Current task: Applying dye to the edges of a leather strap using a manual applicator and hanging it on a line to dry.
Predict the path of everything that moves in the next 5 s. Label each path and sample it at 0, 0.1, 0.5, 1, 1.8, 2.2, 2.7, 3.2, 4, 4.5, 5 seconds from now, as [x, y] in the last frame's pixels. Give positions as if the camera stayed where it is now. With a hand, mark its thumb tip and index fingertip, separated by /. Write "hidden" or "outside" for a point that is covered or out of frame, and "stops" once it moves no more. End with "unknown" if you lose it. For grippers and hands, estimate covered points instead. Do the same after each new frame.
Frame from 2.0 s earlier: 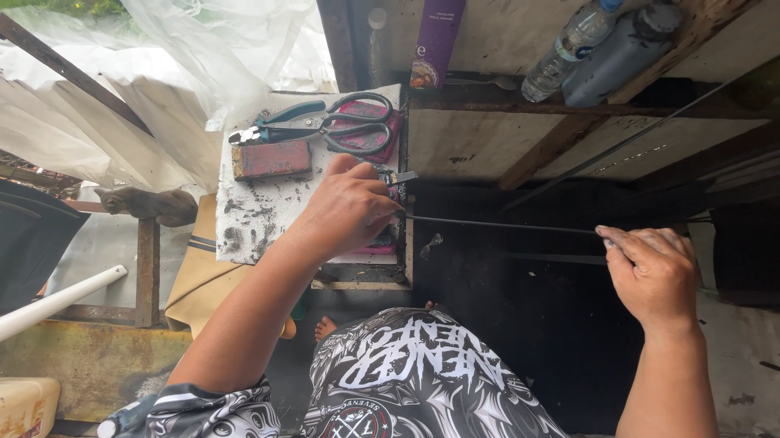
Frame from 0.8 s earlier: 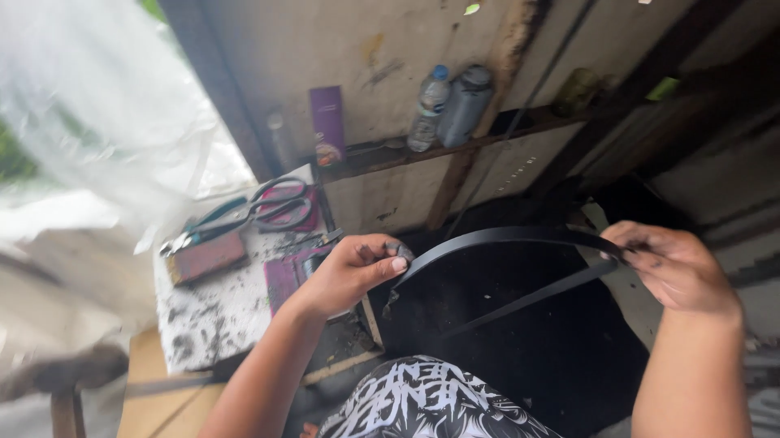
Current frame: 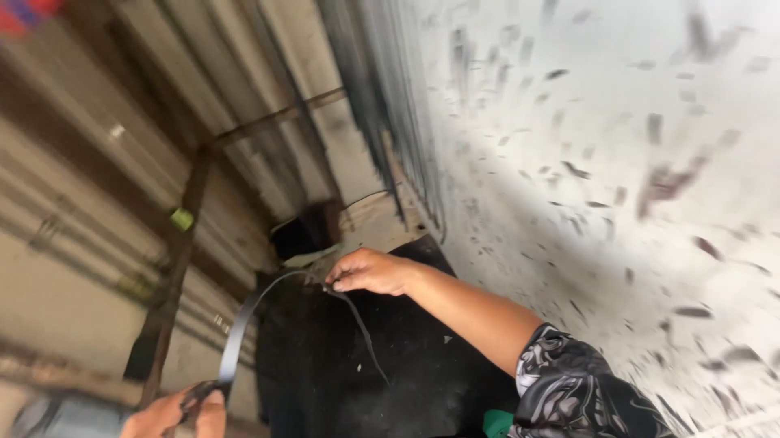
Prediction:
black leather strap: [266, 290] [289, 265] [358, 238] [391, 219] [371, 210] [373, 172] [368, 190] [367, 192] [326, 143] [307, 113] [309, 79]
right hand: [336, 287]/[328, 285] [346, 277]/[341, 273] [401, 259]/[396, 259] [419, 244]/[411, 243] [381, 167]/[381, 159] [369, 156]/[371, 151] [364, 160]/[365, 154] [360, 152]/[359, 144] [322, 96]/[321, 89] [298, 46]/[296, 35] outside

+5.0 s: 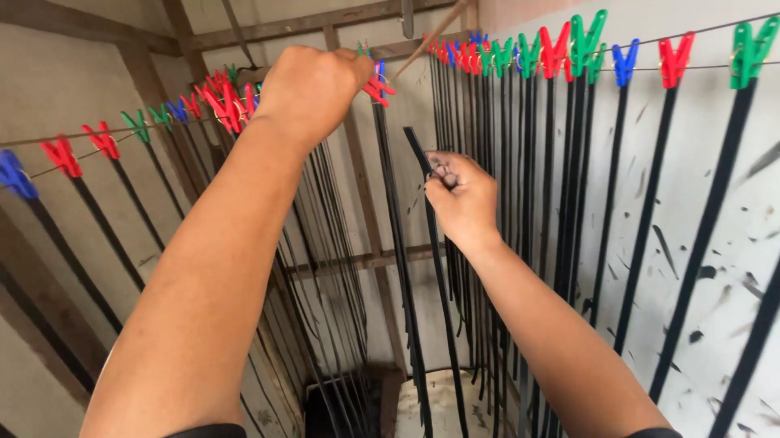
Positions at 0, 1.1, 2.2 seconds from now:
black leather strap: [447, 322] [434, 309] [417, 316]
red plastic clothespin: [378, 89] [380, 97] [360, 82]
left hand: [316, 94]/[343, 86] [315, 95]/[357, 76] [326, 232]/[321, 199]
right hand: [434, 178]/[429, 156] [418, 153]/[406, 130] [387, 181]/[384, 158]

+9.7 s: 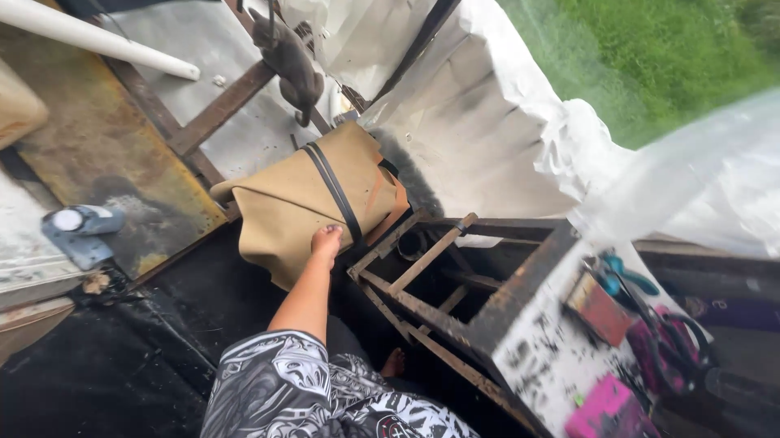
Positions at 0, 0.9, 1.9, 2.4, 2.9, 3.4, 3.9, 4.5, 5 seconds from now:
black leather strap: [331, 192] [324, 196] [382, 343] [363, 339] [357, 335] outside outside outside [628, 395]
left hand: [343, 226]/[339, 229] [342, 237]/[343, 235] [288, 253]/[305, 252] [268, 225]/[290, 219] [261, 228]/[240, 230] outside outside outside [581, 328]/[595, 331]

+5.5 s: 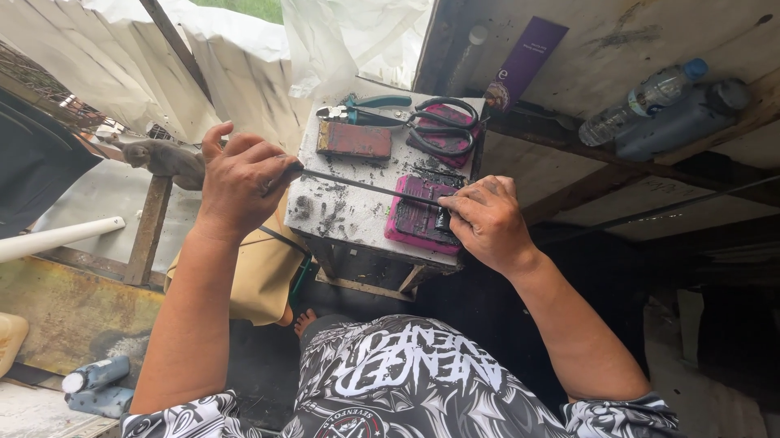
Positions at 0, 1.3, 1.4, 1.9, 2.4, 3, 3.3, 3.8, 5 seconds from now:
black leather strap: [360, 184] [463, 210] [470, 211] [480, 224] [417, 202] [405, 195] [441, 203] [481, 211] [417, 203]
left hand: [297, 168]/[295, 168] [439, 204]/[433, 204] [449, 205]/[437, 208] [452, 210]/[440, 208] [378, 198]/[383, 183] [362, 185]/[356, 185] [404, 197]/[397, 196] [444, 204]/[440, 200] [372, 192]/[366, 190]
right hand: [454, 207]/[442, 205] [585, 245]/[576, 238] [590, 246]/[581, 240] [563, 245]/[540, 230] [485, 212]/[470, 209] [475, 210]/[457, 206] [518, 219]/[501, 216] [554, 229]/[538, 223] [498, 220]/[481, 216]

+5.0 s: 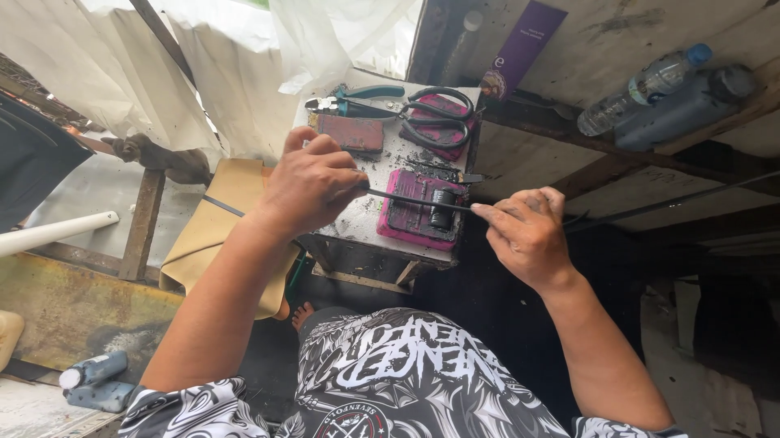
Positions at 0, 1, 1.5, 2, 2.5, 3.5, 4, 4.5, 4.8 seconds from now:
black leather strap: [412, 200] [484, 216] [419, 199] [407, 199] [482, 218] [439, 202] [401, 199] [465, 212] [487, 215]
left hand: [365, 188]/[358, 187] [453, 197]/[446, 194] [370, 192]/[370, 177] [363, 184]/[357, 184] [437, 204]/[429, 206] [383, 191]/[386, 171] [343, 185]/[339, 185] [404, 200]/[401, 203] [434, 204]/[432, 205]
right hand: [495, 216]/[477, 212] [556, 234]/[536, 225] [489, 217]/[474, 208] [480, 214]/[462, 207] [555, 236]/[538, 232] [513, 220]/[495, 212] [481, 216]/[465, 212] [548, 229]/[529, 224] [571, 234]/[554, 230]

